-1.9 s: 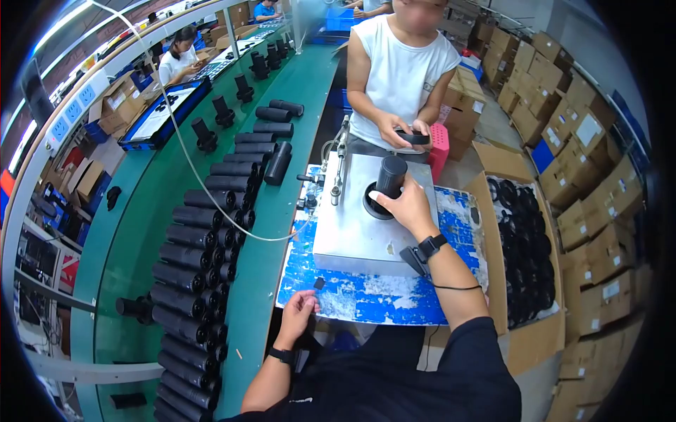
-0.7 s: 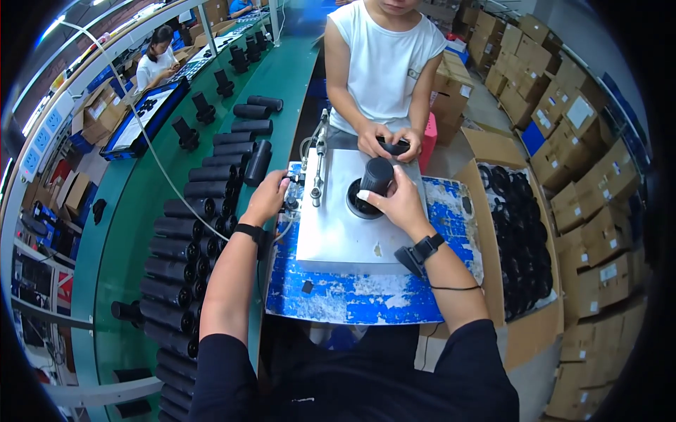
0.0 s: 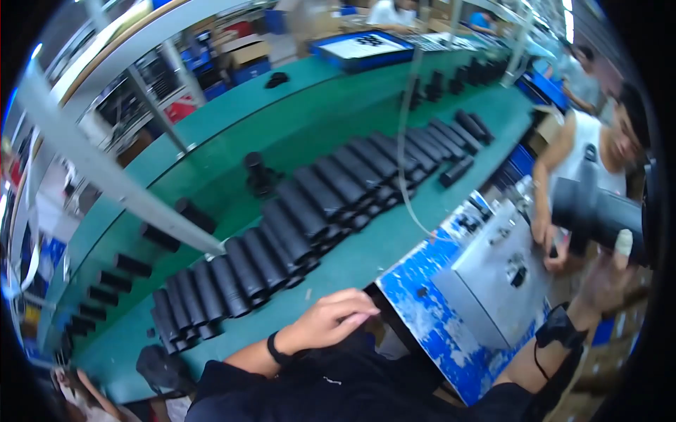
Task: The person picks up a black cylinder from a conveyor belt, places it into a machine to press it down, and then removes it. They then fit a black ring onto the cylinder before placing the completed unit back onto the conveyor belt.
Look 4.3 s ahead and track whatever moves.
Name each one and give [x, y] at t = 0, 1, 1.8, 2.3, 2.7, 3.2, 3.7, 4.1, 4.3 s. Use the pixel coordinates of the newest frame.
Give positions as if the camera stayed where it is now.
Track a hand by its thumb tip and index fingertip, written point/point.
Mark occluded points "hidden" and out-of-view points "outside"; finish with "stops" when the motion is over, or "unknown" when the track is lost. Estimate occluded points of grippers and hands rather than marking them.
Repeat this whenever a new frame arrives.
black cylinder: [602, 214] [216, 199] [249, 179] stops
black cylinder: [195, 216] [195, 221] [161, 298] [509, 319] [548, 306] [530, 268] [522, 261] stops
black plastic ring: [565, 206] [223, 212] [256, 196] stops
left hand: [362, 315]/[374, 309] [190, 221]/[190, 200] [153, 285]/[139, 266] [398, 281]/[402, 278] [394, 284]/[397, 282] [395, 286]/[398, 285] [413, 278]/[416, 277] [470, 210]/[473, 205] [471, 206]/[469, 204]
right hand: [617, 229]/[619, 201] [216, 195]/[210, 165] [318, 331]/[316, 299] [492, 322]/[508, 299] [553, 310]/[552, 297] [520, 266]/[537, 264] [511, 268]/[528, 260] [511, 264]/[531, 258] [508, 270]/[529, 258]

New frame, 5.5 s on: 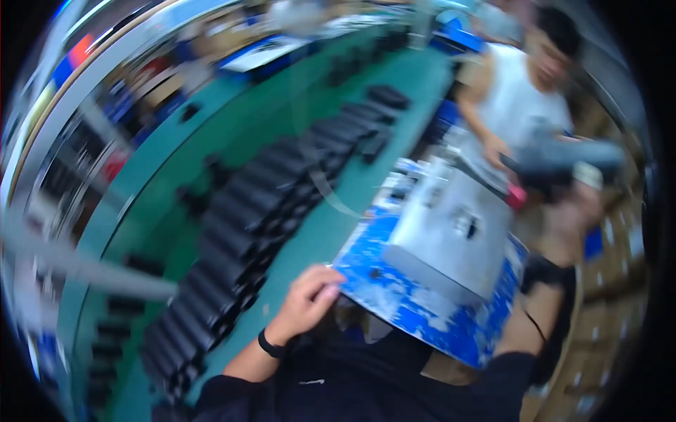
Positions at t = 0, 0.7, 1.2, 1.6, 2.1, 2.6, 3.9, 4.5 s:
black cylinder: [570, 161] [174, 241] [182, 215] stops
black cylinder: [144, 265] [165, 255] [114, 298] [270, 276] [458, 318] [442, 297] [473, 214] [476, 208]
black plastic ring: [531, 167] [185, 252] [188, 234] stops
left hand: [335, 289]/[342, 280] [138, 280]/[131, 258] [85, 313]/[76, 296] [232, 278]/[230, 243] [372, 279]/[375, 276] stops
right hand: [558, 174]/[564, 151] [174, 250]/[173, 223] [205, 304]/[196, 277] [247, 312]/[251, 285] [475, 318]/[465, 306] [460, 297]/[451, 284] [463, 218]/[486, 204] [462, 217]/[483, 199]

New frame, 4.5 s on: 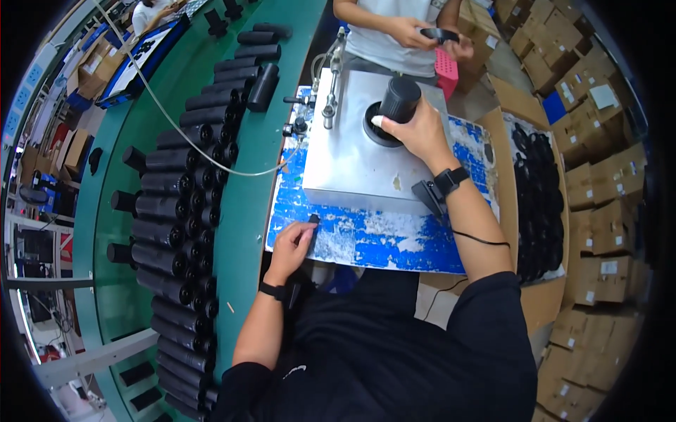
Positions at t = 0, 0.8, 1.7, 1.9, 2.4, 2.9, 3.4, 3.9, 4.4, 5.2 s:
black cylinder: [397, 107] [390, 114] [390, 111] [460, 19] [99, 275] [123, 260] stops
black cylinder: hidden hidden hidden hidden [112, 340] [124, 326] outside [367, 237] [380, 240] [421, 112]
black plastic ring: [383, 126] [383, 126] [383, 126] [407, 26] [106, 296] [138, 274] [138, 274] [138, 274] [138, 274] hidden
left hand: [311, 232]/[314, 227] [287, 114]/[289, 108] [289, 107]/[280, 87] [246, 218]/[236, 188] [156, 385]/[149, 376] [125, 326]/[112, 313] outside [299, 250]/[318, 226] [330, 252]/[354, 252] [314, 233]/[316, 224]
right hand: [381, 123]/[401, 94] [387, 133]/[394, 100] [385, 126]/[395, 100] [447, 34]/[464, 11] [99, 287]/[82, 255] [120, 283]/[101, 265] [259, 353]/[234, 331] [367, 242]/[358, 225] [387, 237]/[379, 222] [417, 109]/[427, 102]

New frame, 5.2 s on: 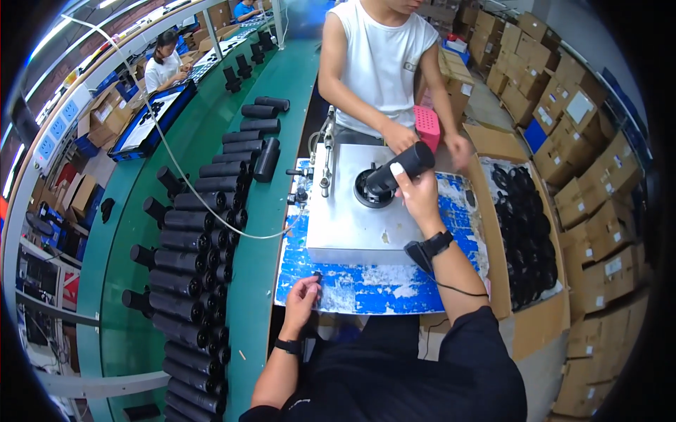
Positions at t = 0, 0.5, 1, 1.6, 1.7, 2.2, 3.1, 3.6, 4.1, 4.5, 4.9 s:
black cylinder: [399, 171] [405, 133] [381, 170] [398, 146] [395, 154] [385, 163] [376, 174] [370, 175] [118, 300] [134, 316] [134, 294]
black cylinder: [139, 379] [139, 379] [139, 379] [139, 379] [139, 379] [139, 379] [139, 379] [139, 379] [139, 379] [139, 379] [140, 333]
black plastic ring: [374, 189] [374, 189] [374, 189] [374, 189] [374, 189] [374, 189] [374, 189] [374, 189] [115, 328] [143, 324] [144, 309]
left hand: [315, 287]/[317, 279] [355, 251]/[357, 240] [364, 207]/[365, 201] [368, 236]/[375, 216] [360, 264]/[367, 246] [311, 301]/[315, 297] [292, 173]/[289, 165] [277, 178]/[269, 164] [217, 395]/[212, 384] outside/[154, 419] [207, 416]/[207, 411]
right hand: [394, 170]/[403, 161] [394, 150]/[408, 121] [367, 160]/[365, 138] [376, 150]/[398, 125] [378, 147]/[400, 130] [374, 168]/[391, 142] [369, 188]/[382, 160] [370, 186]/[383, 162] [121, 312]/[101, 260] [139, 322]/[130, 304] [137, 361]/[121, 351]

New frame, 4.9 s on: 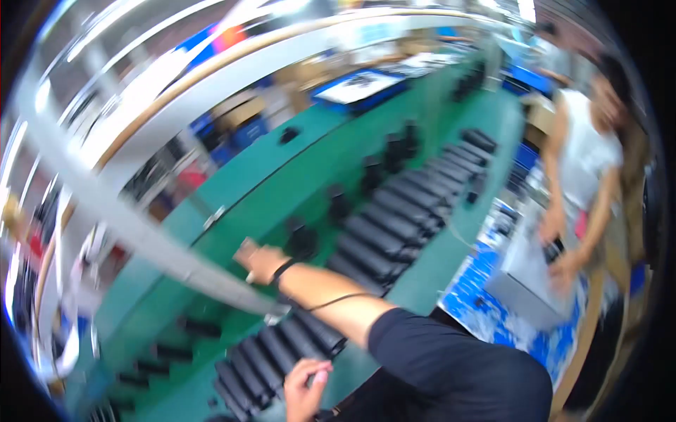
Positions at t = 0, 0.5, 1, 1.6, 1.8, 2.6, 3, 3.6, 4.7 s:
black cylinder: [249, 256] [492, 312] [494, 372] [503, 349] [507, 346] [551, 236] [550, 242] [547, 243] [283, 235]
black plastic ring: hidden [546, 251] [546, 251] [546, 251] [546, 251] [546, 251] [546, 251] [546, 251] [285, 250]
left hand: [316, 372]/[319, 368] [401, 349]/[406, 343] [480, 358]/[477, 368] [480, 340]/[477, 345] [484, 339]/[482, 343] [468, 315]/[471, 312] [475, 312]/[478, 310] [497, 210]/[494, 204] [324, 373]/[325, 360]
right hand: [245, 280]/[233, 260] [484, 345]/[489, 264] [498, 373]/[504, 364] [505, 354]/[507, 339] [510, 350]/[512, 337] [548, 241]/[561, 232] [543, 250]/[554, 235] [545, 249]/[557, 234] [282, 240]/[284, 213]

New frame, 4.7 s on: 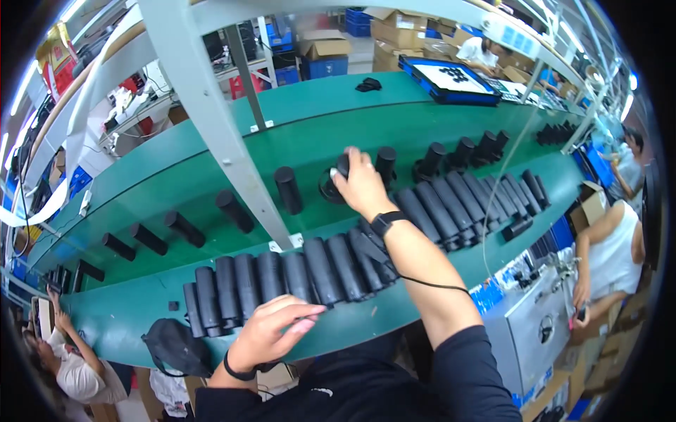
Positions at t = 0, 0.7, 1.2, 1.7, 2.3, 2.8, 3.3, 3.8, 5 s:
black cylinder: [342, 171] [382, 174] stops
black cylinder: [287, 190] [307, 175] [463, 357] [463, 385] [461, 376] [548, 362] [580, 331] [553, 328] [565, 321]
black plastic ring: [335, 187] [376, 188] [376, 188] [376, 188] [376, 188] [376, 188] [376, 188] [376, 188] hidden
left hand: [317, 325]/[326, 313] [335, 322]/[343, 316] [426, 338]/[434, 333] [455, 379]/[460, 370] [448, 372]/[458, 360] [453, 360]/[459, 357] [472, 370]/[484, 367] [535, 340]/[538, 330] [434, 336]/[447, 326]
right hand: [338, 176]/[352, 152] [308, 179]/[314, 148] [447, 367]/[461, 345] [466, 390]/[470, 381] [464, 383]/[472, 374] [546, 361]/[550, 355] [575, 323]/[588, 325] [549, 321]/[567, 306] [563, 315]/[578, 316]

